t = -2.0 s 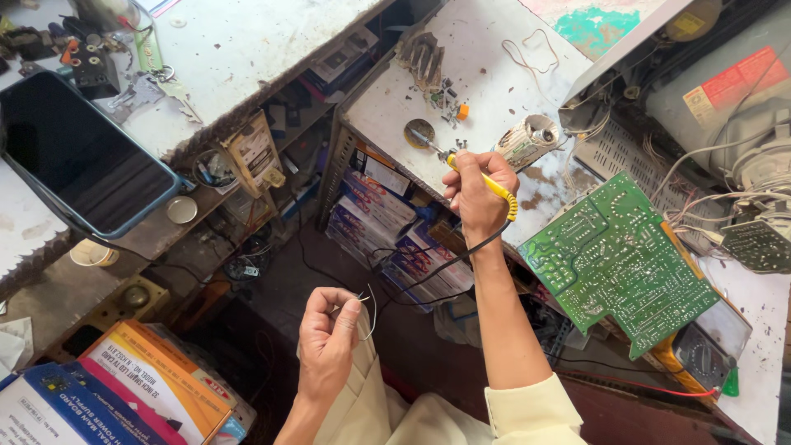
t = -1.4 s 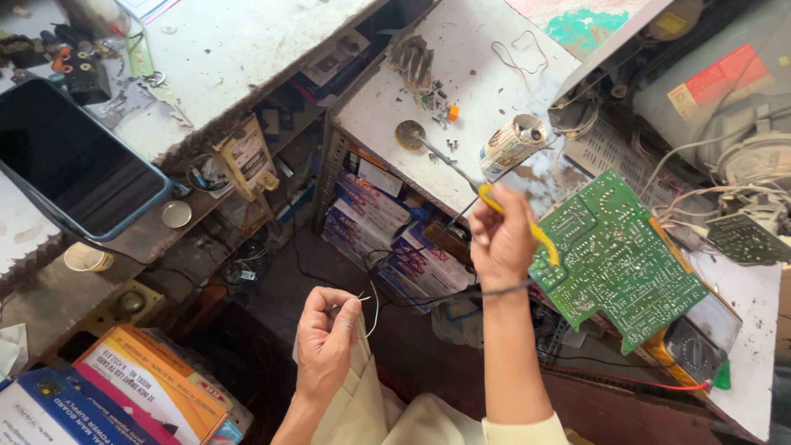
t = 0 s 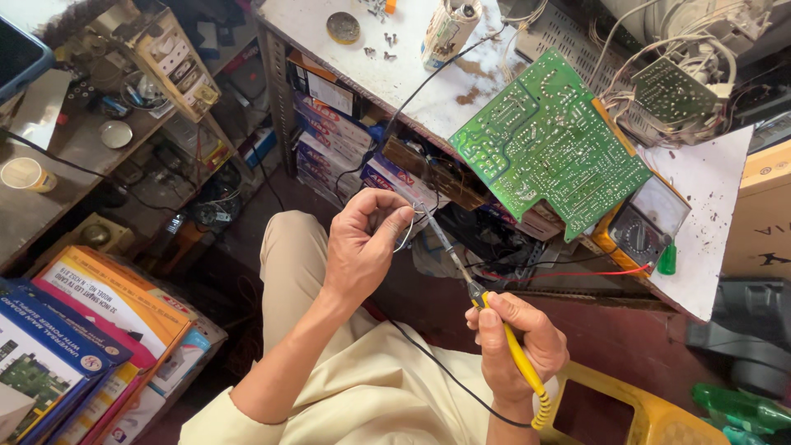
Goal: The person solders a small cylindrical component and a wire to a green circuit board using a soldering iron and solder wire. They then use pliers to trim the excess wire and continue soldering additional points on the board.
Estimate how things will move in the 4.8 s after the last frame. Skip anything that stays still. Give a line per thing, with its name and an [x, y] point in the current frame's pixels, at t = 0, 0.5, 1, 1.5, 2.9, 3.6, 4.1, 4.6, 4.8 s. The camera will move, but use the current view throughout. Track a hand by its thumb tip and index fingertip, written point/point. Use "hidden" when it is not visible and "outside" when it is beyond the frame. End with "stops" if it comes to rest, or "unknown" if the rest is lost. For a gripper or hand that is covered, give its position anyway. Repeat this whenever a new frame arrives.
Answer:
left hand: [408, 212]/[405, 211] [408, 211]/[405, 212] [404, 212]/[401, 211] [406, 211]/[402, 211] [402, 203]/[398, 203] stops

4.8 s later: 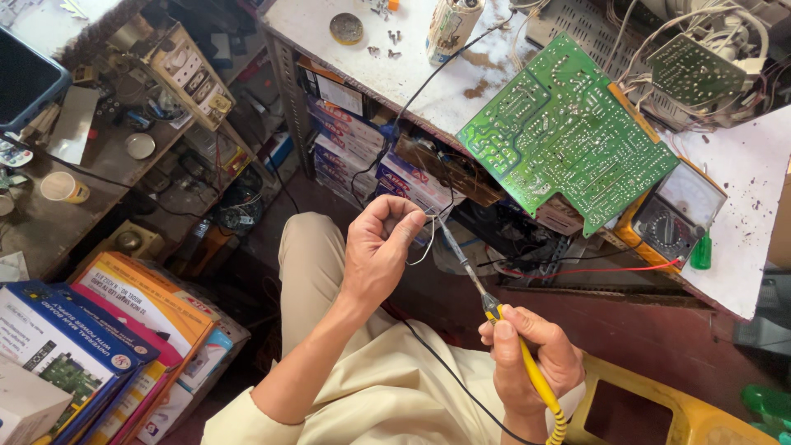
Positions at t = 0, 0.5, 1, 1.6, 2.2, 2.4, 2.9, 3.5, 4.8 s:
yellow soldering iron: [497, 311] [497, 311] [498, 309] [497, 282] [503, 317] [499, 315] [499, 317] [500, 318] hidden
piece of solder wire: [431, 240] [434, 240] [438, 240] [437, 232] [440, 248] [442, 247] [442, 250] [445, 252] [325, 76]
left hand: [418, 215]/[418, 218] [419, 214]/[419, 217] [421, 214]/[421, 216] [426, 203]/[423, 206] [420, 217]/[419, 222] [422, 217]/[421, 221] [422, 218]/[420, 223] [424, 221]/[422, 226] [330, 76]/[342, 98]
right hand: [505, 321]/[511, 314] [506, 319]/[512, 313] [508, 319]/[513, 312] [492, 273]/[494, 266] [513, 327]/[519, 320] stops

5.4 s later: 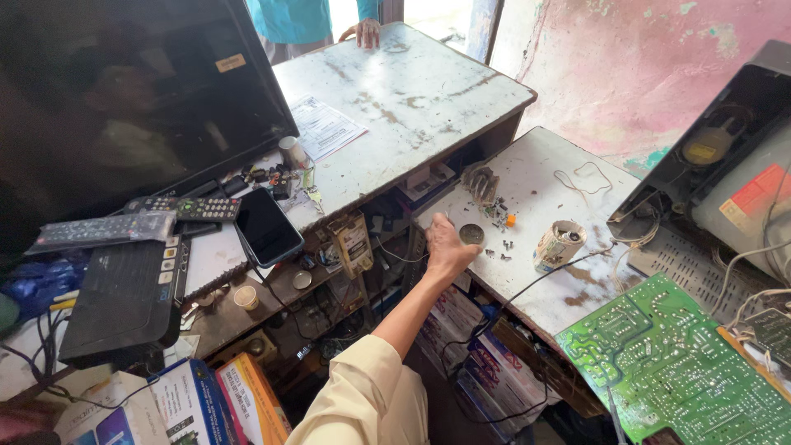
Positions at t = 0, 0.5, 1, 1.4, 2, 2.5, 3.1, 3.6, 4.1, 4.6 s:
yellow soldering iron: hidden hidden [616, 441] outside outside outside outside outside outside outside
piece of solder wire: [393, 256] [399, 234] [420, 292] [477, 403] hidden hidden hidden hidden hidden hidden
small round flux tin: [471, 235] [471, 231] [502, 299] outside outside outside outside outside outside outside
left hand: [480, 247]/[451, 224] [482, 243]/[461, 217] [516, 311]/[483, 281] outside/[548, 425] outside outside outside outside outside outside

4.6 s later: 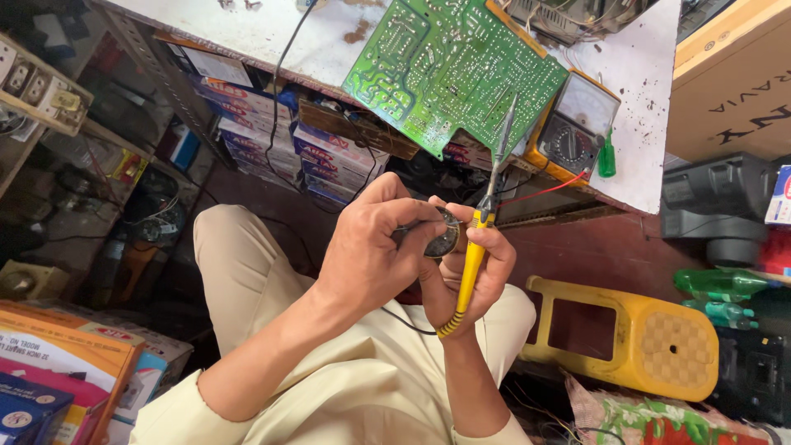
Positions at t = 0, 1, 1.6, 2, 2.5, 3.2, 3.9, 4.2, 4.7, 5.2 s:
yellow soldering iron: [482, 220] [478, 230] [453, 204] [362, 114] [309, 90] [401, 183] [433, 202] [427, 193] [436, 201] [440, 201]
piece of solder wire: hidden hidden [362, 234] [280, 145] hidden hidden hidden hidden hidden hidden
small round flux tin: [438, 234] [435, 239] [403, 205] [305, 121] [206, 33] outside stops
paper-wrapped cylindrical component: [305, 5] [305, 5] [305, 5] [305, 5] [305, 5] [305, 5] [305, 5] [305, 5] outside outside
left hand: [431, 230]/[436, 222] [432, 234]/[420, 234] [362, 195]/[352, 201] [304, 163]/[269, 120] [239, 69]/[205, 34] outside outside outside outside outside
right hand: [409, 262]/[471, 235] [406, 263]/[466, 245] [386, 234]/[441, 214] [304, 153]/[350, 122] [264, 123]/[289, 97] [368, 205]/[385, 191] [401, 225]/[418, 212] [397, 216]/[412, 203] [407, 222]/[419, 211] [413, 222]/[425, 209]

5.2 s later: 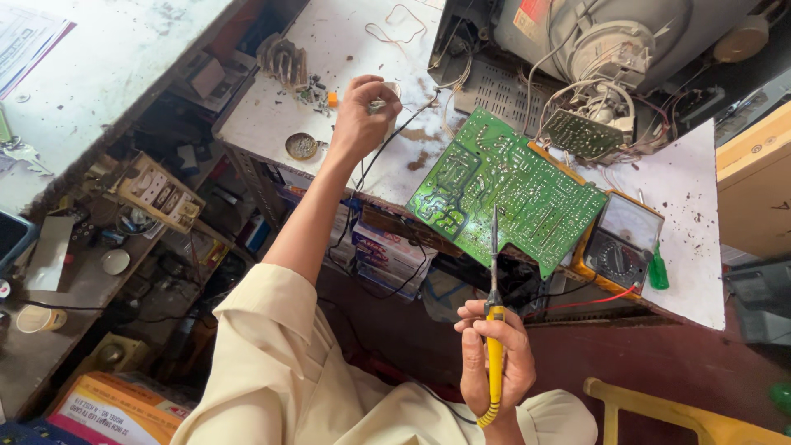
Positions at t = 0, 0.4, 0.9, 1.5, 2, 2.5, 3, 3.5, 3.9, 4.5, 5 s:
yellow soldering iron: [494, 313] [499, 316] [452, 199] [400, 151] [413, 148] [411, 154] [449, 192] [464, 272] [433, 251] stops
paper-wrapped cylindrical component: [384, 104] [369, 112] [374, 165] [377, 176] [385, 169] [381, 176] [377, 172] stops
left hand: [398, 107]/[394, 103] [370, 120]/[374, 115] [384, 170]/[383, 163] [362, 175]/[360, 174] [372, 171]/[374, 166] [369, 175]/[371, 175] [369, 178]/[372, 179] [366, 178]/[368, 182] stops
right hand: [468, 330]/[480, 320] [472, 333]/[485, 324] [413, 228]/[438, 202] [365, 190]/[390, 160] [377, 187]/[403, 154] [379, 195]/[400, 163] [427, 208]/[437, 190] [468, 281]/[469, 269] [436, 255]/[435, 247] [436, 249]/[433, 245] [439, 248]/[435, 244]

